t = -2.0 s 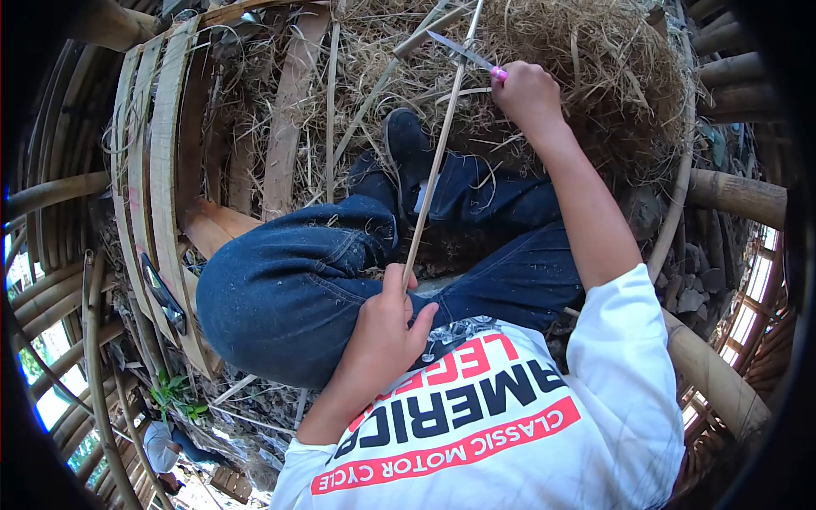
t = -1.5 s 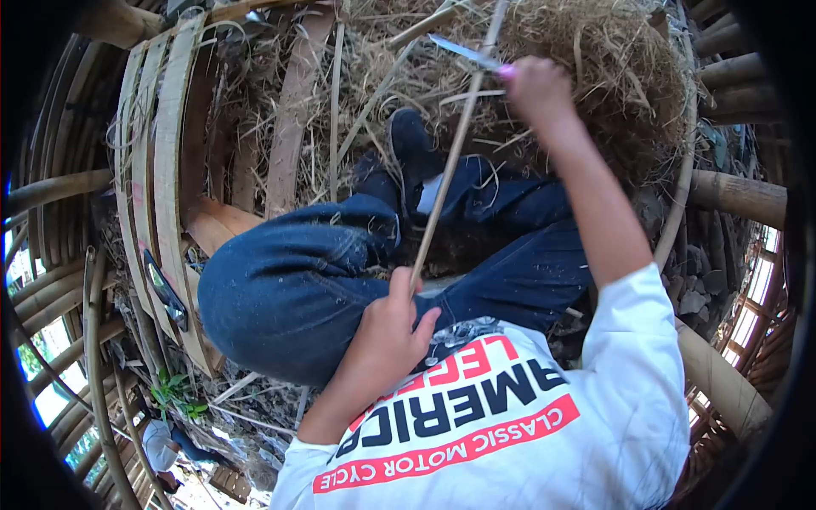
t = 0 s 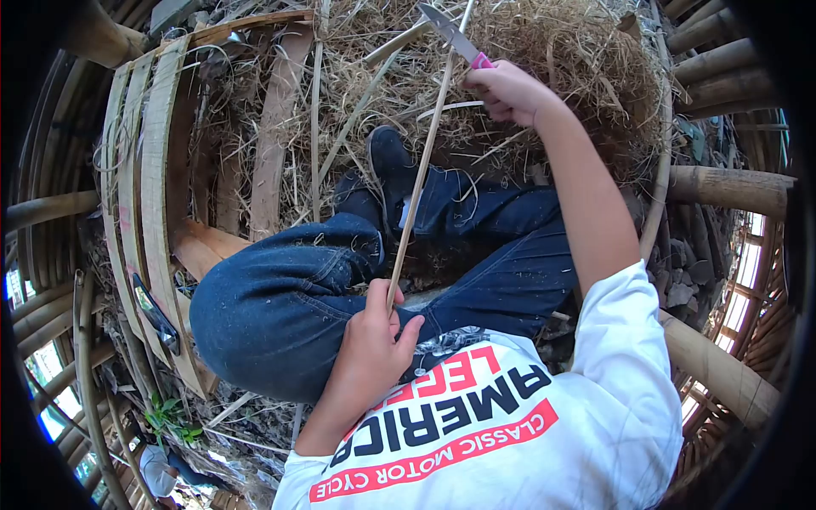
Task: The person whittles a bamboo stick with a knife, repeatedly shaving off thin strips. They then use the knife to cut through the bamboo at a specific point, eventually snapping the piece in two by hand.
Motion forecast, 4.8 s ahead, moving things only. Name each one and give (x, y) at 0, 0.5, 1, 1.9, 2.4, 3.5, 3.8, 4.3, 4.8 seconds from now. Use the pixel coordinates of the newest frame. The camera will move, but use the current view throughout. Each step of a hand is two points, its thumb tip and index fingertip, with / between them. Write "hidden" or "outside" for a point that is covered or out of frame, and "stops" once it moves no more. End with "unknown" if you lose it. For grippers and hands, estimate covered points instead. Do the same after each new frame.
long thin bamboo strip: (427, 153) (447, 150) (439, 157) (434, 157) (440, 146) (428, 146) (436, 147) (438, 149) (413, 127)
knife with pink handle: (464, 47) (484, 64) (545, 22) (497, 56) (484, 46) (483, 57) (486, 53) (505, 83) (510, 101)
right hand: (462, 77)/(474, 86) (500, 65)/(515, 70) (548, 40)/(557, 48) (514, 55)/(525, 61) (500, 52)/(511, 61) (499, 71)/(506, 87) (501, 75)/(511, 77) (510, 101)/(517, 110) (495, 122)/(504, 139)

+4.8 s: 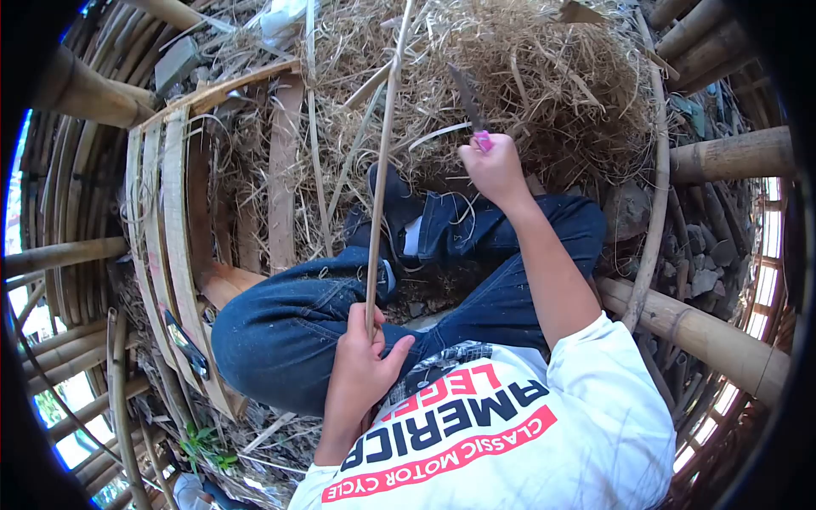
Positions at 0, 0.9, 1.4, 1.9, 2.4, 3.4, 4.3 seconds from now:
long thin bamboo strip: (383, 166) (357, 146) (387, 135) (392, 126) (413, 134) (387, 156) (397, 161)
knife with pink handle: (476, 121) (446, 159) (412, 168) (416, 165) (425, 135) (395, 224) (378, 234)
left hand: (409, 336)/(379, 321) (399, 341)/(367, 321) (414, 350)/(405, 306) (410, 342)/(398, 329) (401, 306)/(406, 317) (397, 286)/(387, 287) (426, 317)/(396, 295)
right hand: (465, 144)/(477, 159) (424, 183)/(450, 205) (371, 214)/(369, 224) (399, 203)/(421, 214) (404, 174)/(390, 185) (407, 212)/(430, 217) (394, 242)/(412, 241)

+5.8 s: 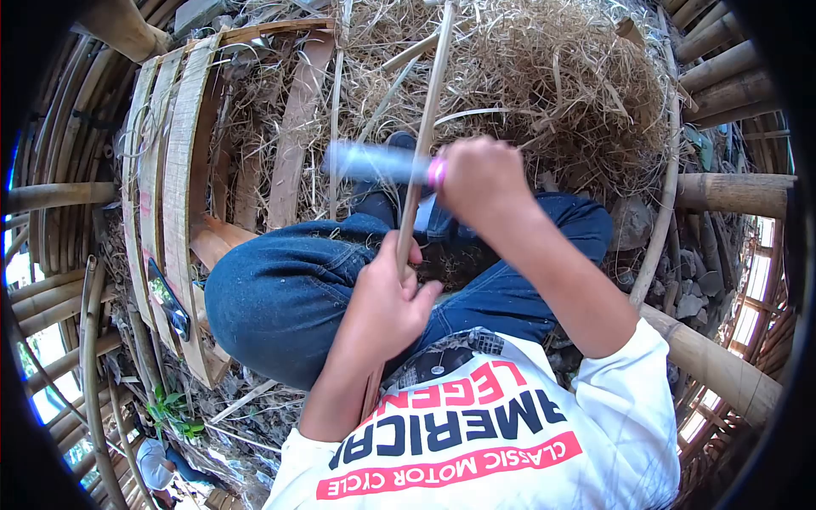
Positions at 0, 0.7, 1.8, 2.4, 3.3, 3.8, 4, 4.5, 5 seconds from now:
long thin bamboo strip: (422, 147) (441, 143) (451, 149) (466, 150) (466, 154) (464, 167) (460, 166) (452, 177) (454, 184)
knife with pink handle: (402, 167) (433, 161) (491, 57) (532, 51) (467, 106) (473, 102) (458, 128) (452, 134) (463, 124)
left hand: (436, 286)/(417, 258) (421, 264)/(411, 253) (430, 271)/(422, 262) (450, 281)/(434, 270) (457, 308)/(443, 277) (457, 308)/(447, 272) (455, 303)/(443, 269) stops
right hand: (448, 164)/(462, 160) (462, 170)/(479, 172) (492, 67)/(504, 70) (533, 52)/(536, 75) (485, 108)/(494, 125) (488, 109)/(496, 128) (479, 130)/(489, 147) (472, 141)/(480, 157) (475, 136)/(483, 150)

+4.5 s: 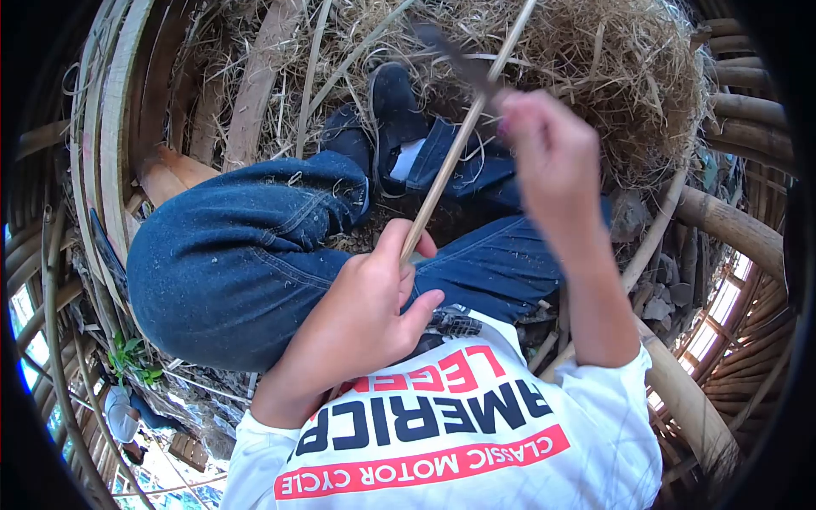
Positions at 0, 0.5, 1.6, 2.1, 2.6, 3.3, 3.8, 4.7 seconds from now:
long thin bamboo strip: (464, 133) (466, 143) (528, 118) (517, 123) (508, 136) (491, 147) (494, 145) (483, 154)
knife with pink handle: (479, 76) (497, 67) outside (546, 48) (542, 50) (510, 84) (517, 78) (517, 77)
left hand: (436, 296)/(427, 252) (437, 297)/(430, 253) (460, 324)/(458, 274) (441, 305)/(438, 261) (434, 297)/(430, 253) (419, 287)/(415, 247) (421, 288)/(417, 251) (419, 287)/(410, 251)
right hand: (509, 93)/(509, 115) (513, 88)/(513, 107) outside/(614, 34) (560, 57)/(565, 97) (561, 63)/(567, 107) (528, 91)/(547, 130) (533, 88)/(549, 124) (533, 89)/(548, 121)

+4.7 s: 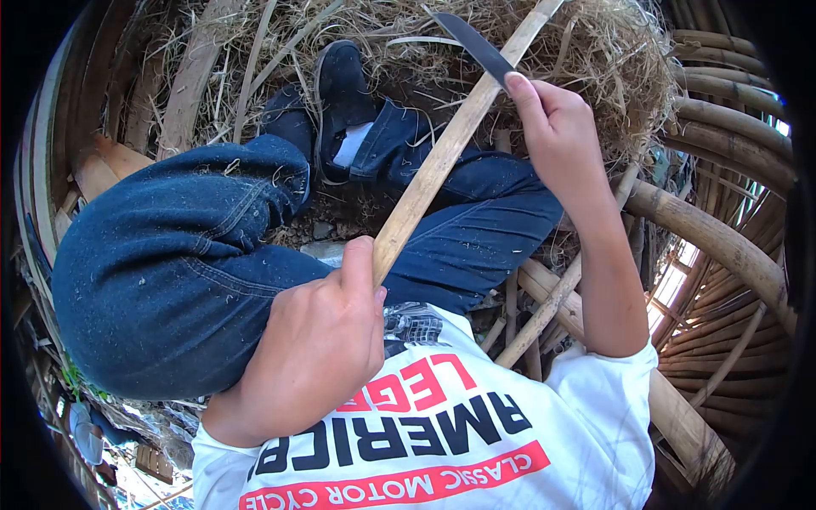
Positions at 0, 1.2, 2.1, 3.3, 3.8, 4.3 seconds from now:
long thin bamboo strip: (451, 143) (475, 119) (460, 142) (442, 141) (434, 145) (423, 158)
knife with pink handle: (493, 62) (555, 14) (447, 111) (446, 121) (460, 105) (449, 117)
left hand: (378, 292)/(366, 251) (389, 288)/(371, 254) (387, 288)/(371, 260) (377, 283)/(361, 254) (389, 304)/(356, 254) (379, 305)/(352, 253)
right hand: (511, 77)/(519, 111) (569, 22)/(576, 58) (476, 129)/(482, 162) (468, 130)/(479, 162) (473, 124)/(476, 159) (462, 139)/(464, 173)

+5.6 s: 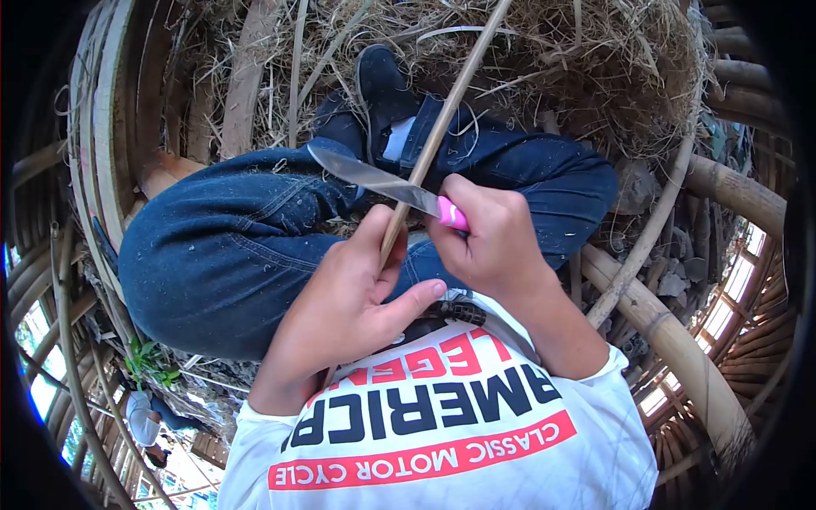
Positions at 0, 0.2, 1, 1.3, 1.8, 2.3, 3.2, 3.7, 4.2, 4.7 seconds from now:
long thin bamboo strip: (436, 138) (443, 140) (434, 137) (444, 126) (444, 98) (442, 109) (456, 83) (446, 74) (464, 77) (429, 67)
knife with pink handle: (411, 194) (413, 193) (472, 64) (489, 23) (422, 119) (467, 33) outside (469, 6) outside (539, 6)
left hand: (439, 284)/(408, 233) (447, 293)/(422, 239) (437, 282)/(412, 233) (443, 289)/(422, 237) (445, 279)/(429, 194) (430, 280)/(418, 202) (429, 287)/(421, 207) (426, 275)/(408, 194) (435, 281)/(427, 201) (416, 266)/(402, 205)
right hand: (427, 207)/(449, 210) (439, 191)/(463, 200) (484, 79)/(499, 94) (507, 35)/(516, 55) (454, 146)/(473, 148) (496, 49)/(509, 63) (510, 3)/(518, 7) (496, 15)/(510, 32) outside (526, 1)/(525, 21)

